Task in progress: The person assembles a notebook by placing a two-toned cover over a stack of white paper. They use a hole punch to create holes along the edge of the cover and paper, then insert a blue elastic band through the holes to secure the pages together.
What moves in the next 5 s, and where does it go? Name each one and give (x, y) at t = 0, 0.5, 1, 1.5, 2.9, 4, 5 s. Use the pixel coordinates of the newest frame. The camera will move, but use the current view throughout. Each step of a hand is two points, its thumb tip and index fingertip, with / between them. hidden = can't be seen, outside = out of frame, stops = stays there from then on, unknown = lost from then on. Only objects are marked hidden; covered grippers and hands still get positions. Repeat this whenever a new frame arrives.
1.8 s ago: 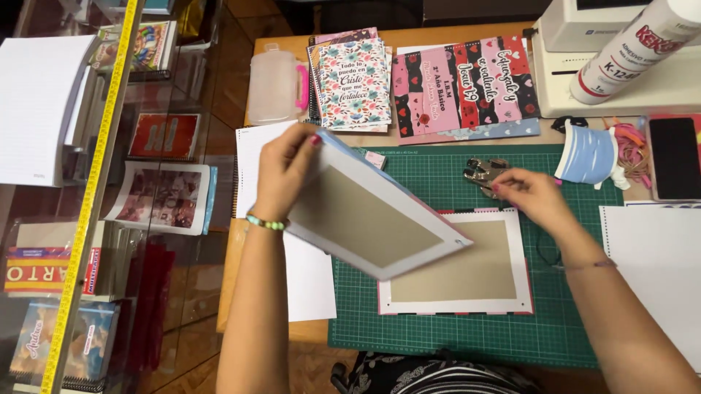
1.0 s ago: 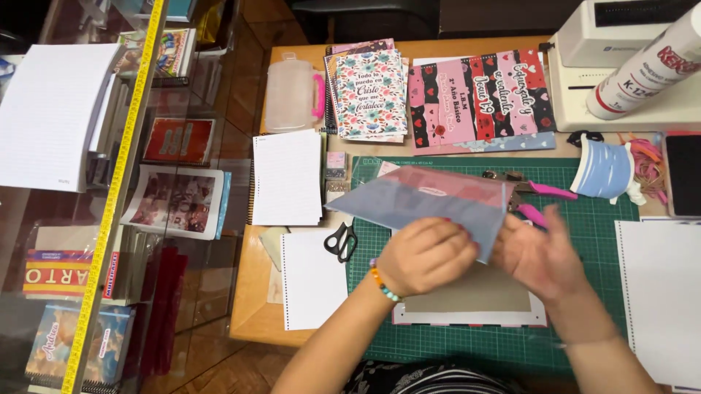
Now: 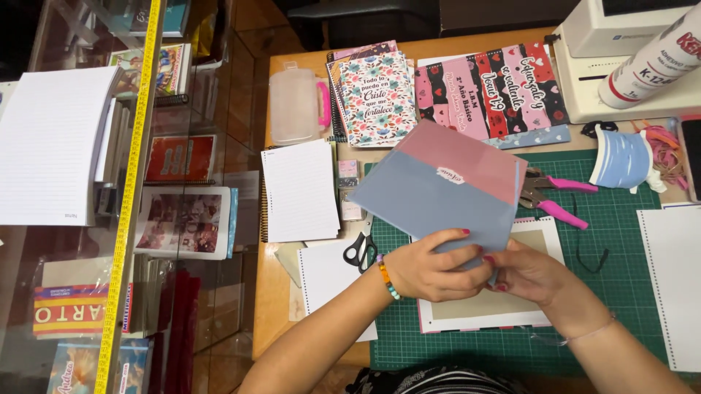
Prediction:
pink and blue notebook cover: (447, 188) (520, 150) (551, 148) (551, 144) (390, 111) (330, 107) (336, 106)
left hand: (489, 276)/(485, 277) (436, 243)/(442, 234) (475, 253)/(473, 248) (471, 254)/(469, 253) (370, 219)/(369, 222) (332, 204)/(333, 205) (338, 202)/(338, 202)
right hand: (484, 255)/(480, 248) (488, 247)/(484, 234) (482, 244)/(487, 248) (478, 242)/(483, 249) (450, 219)/(447, 211) (403, 192)/(406, 195) (401, 193)/(404, 194)

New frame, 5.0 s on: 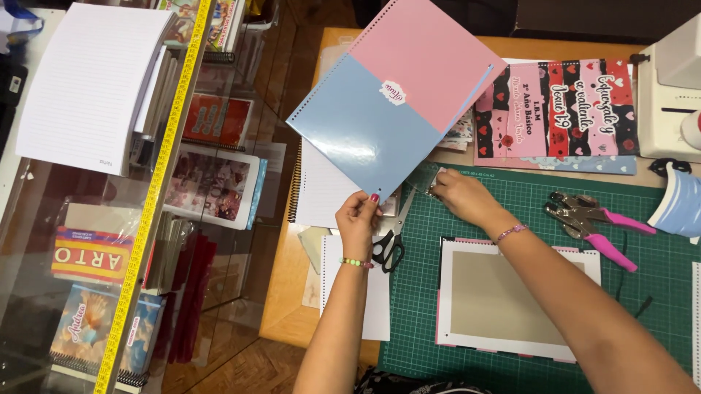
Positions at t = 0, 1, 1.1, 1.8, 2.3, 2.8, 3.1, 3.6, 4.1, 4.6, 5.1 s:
pink and blue notebook cover: (394, 94) (398, 97) (400, 96) (403, 98) (453, 100) (578, 218) (556, 244) (548, 249) (552, 250) (557, 248) (563, 243)
left hand: (376, 196)/(377, 196) (378, 197)/(378, 196) (380, 197)/(380, 196) (382, 199)/(382, 199) (416, 212)/(416, 209) (459, 252)/(464, 247) (459, 258)/(464, 256) (449, 263)/(452, 267) (454, 262)/(454, 264) (458, 257)/(460, 256) (460, 258)/(461, 256)
right hand: (438, 197)/(441, 197) (450, 198)/(449, 196) (448, 198)/(448, 196) (443, 194)/(445, 191) (469, 231)/(468, 223) (502, 268)/(501, 262) (490, 262)/(491, 255) (476, 267)/(473, 255) (472, 263)/(469, 263) (472, 262)/(473, 261) (473, 263)/(467, 240)

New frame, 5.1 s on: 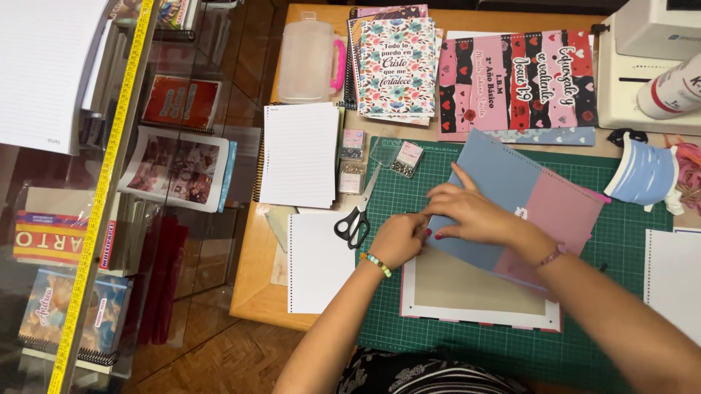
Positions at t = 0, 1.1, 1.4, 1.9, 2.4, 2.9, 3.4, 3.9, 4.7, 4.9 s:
pink and blue notebook cover: (518, 214) (503, 203) (518, 179) (492, 164) (494, 151) (492, 124) (517, 110) (464, 253) (466, 267) (469, 265)
small metal eyelet: hidden (422, 231) (429, 224) (437, 245) (459, 250) (455, 232) hidden hidden hidden hidden
left hand: (423, 233)/(425, 232) (415, 230)/(420, 233) (421, 225)/(422, 227) (429, 217)/(432, 213) (445, 225)/(415, 228) (437, 215)/(434, 211) (421, 188)/(424, 182) (419, 204)/(417, 194) (421, 223)/(423, 212) (422, 222)/(424, 210)
right hand: (432, 237)/(427, 215) (443, 247)/(437, 200) (463, 231)/(451, 214) (467, 229)/(453, 221) (534, 214)/(603, 193) (510, 192)/(520, 184) (495, 205)/(498, 194) (530, 185)/(531, 153) (522, 175)/(522, 177) (527, 171)/(527, 176)

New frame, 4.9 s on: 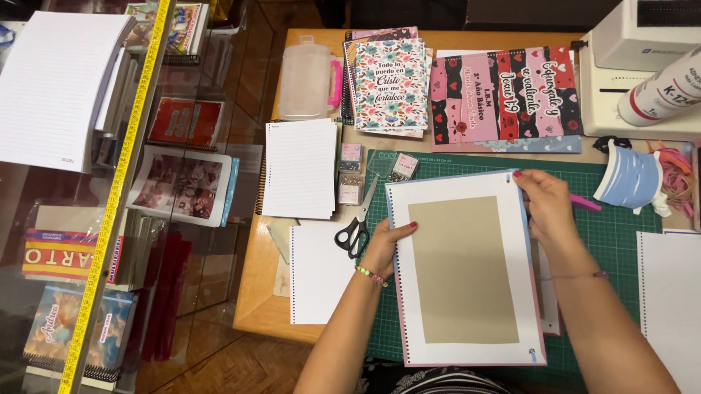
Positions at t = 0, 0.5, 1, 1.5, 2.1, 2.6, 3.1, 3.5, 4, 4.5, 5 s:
pink and blue notebook cover: (463, 268) (464, 276) (462, 276) (457, 266) (467, 181) (470, 162) (449, 144) (414, 121) (378, 110) (359, 101) (348, 83)
pink-handled hole punch pliers: (583, 202) (583, 202) (583, 202) (583, 202) (583, 202) (583, 202) (583, 202) (543, 200) (542, 203) (519, 204) (507, 220)
small metal eyelet: hidden hidden hidden hidden hidden (478, 235) (475, 230) (474, 202) (458, 183) (449, 160) (464, 151)
left hand: (416, 227)/(419, 216) (418, 232)/(420, 221) (417, 233)/(419, 222) (413, 224)/(414, 214) (346, 170)/(373, 147) (360, 192)/(438, 173) (436, 213)/(431, 195) (431, 197)/(430, 190) (419, 186)/(409, 177) (414, 170)/(406, 166) (428, 177)/(406, 170)
right hand: (514, 176)/(514, 181) (513, 177)/(515, 175) (512, 177)/(515, 176) (510, 177)/(511, 171) (531, 200)/(521, 186) (520, 193)/(496, 193) (514, 178)/(512, 161) (537, 235)/(561, 188) (535, 223)/(504, 213) (507, 241)/(467, 199) (477, 259)/(459, 220)

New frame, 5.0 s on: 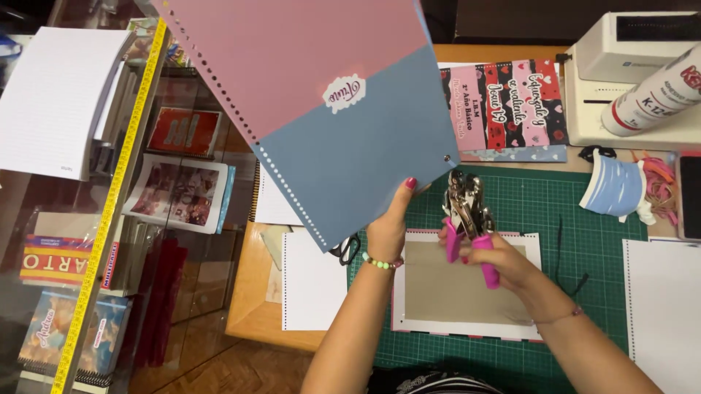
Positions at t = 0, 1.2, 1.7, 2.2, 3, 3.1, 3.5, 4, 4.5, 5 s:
pink and blue notebook cover: (334, 93) (390, 99) (394, 97) (396, 97) (344, 108) (342, 106) (312, 123) (329, 114) (334, 106) (293, 123)
pink-handled hole punch pliers: (469, 222) (479, 218) (479, 214) (480, 212) (474, 203) (475, 202) (468, 203) (458, 197) (464, 204) (455, 206)
left hand: (412, 183)/(392, 177) (447, 204)/(445, 215) (449, 198)/(448, 213) (450, 195)/(450, 216) (414, 189)/(408, 171) (411, 188)/(402, 166) (403, 192)/(399, 174) (413, 187)/(401, 168) (416, 188)/(405, 168) (401, 198)/(396, 180)
right hand: (461, 264)/(445, 226) (472, 262)/(453, 213) (480, 257)/(466, 224) (475, 258)/(470, 235) (462, 226)/(475, 210) (461, 222)/(476, 208) (462, 222)/(472, 210) (454, 227)/(454, 210) (455, 228)/(471, 182) (480, 220)/(495, 184)

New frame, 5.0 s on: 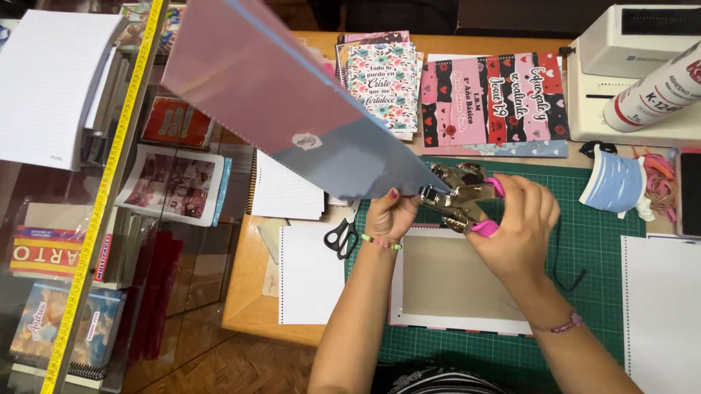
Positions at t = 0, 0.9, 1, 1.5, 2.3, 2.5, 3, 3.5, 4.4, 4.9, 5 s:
pink and blue notebook cover: (290, 115) (316, 187) (324, 170) (325, 164) (332, 132) (332, 134) (323, 109) (307, 127) (279, 264) (291, 196) (313, 179)
pink-handled hole punch pliers: (464, 200) (471, 215) (473, 212) (468, 201) (475, 180) (479, 182) (475, 192) (479, 199) (496, 234) (489, 220) (487, 210)
left hand: (400, 193)/(395, 174) (402, 204)/(404, 202) (414, 204)/(413, 201) (506, 262)/(466, 198) (507, 232)/(473, 185) (466, 192)/(461, 174) (425, 179)/(421, 161) (416, 187)/(412, 165) (404, 224)/(419, 234) (399, 210)/(423, 208) (433, 209)/(422, 202)
right hand: (480, 215)/(496, 179) (496, 206)/(494, 207) (488, 208)/(491, 210) (465, 214)/(470, 205) (467, 200)/(474, 191) (470, 201)/(476, 194) (471, 207)/(497, 173) (495, 206)/(514, 179) (505, 221)/(528, 202) (514, 203)/(513, 208) (511, 196)/(506, 206)

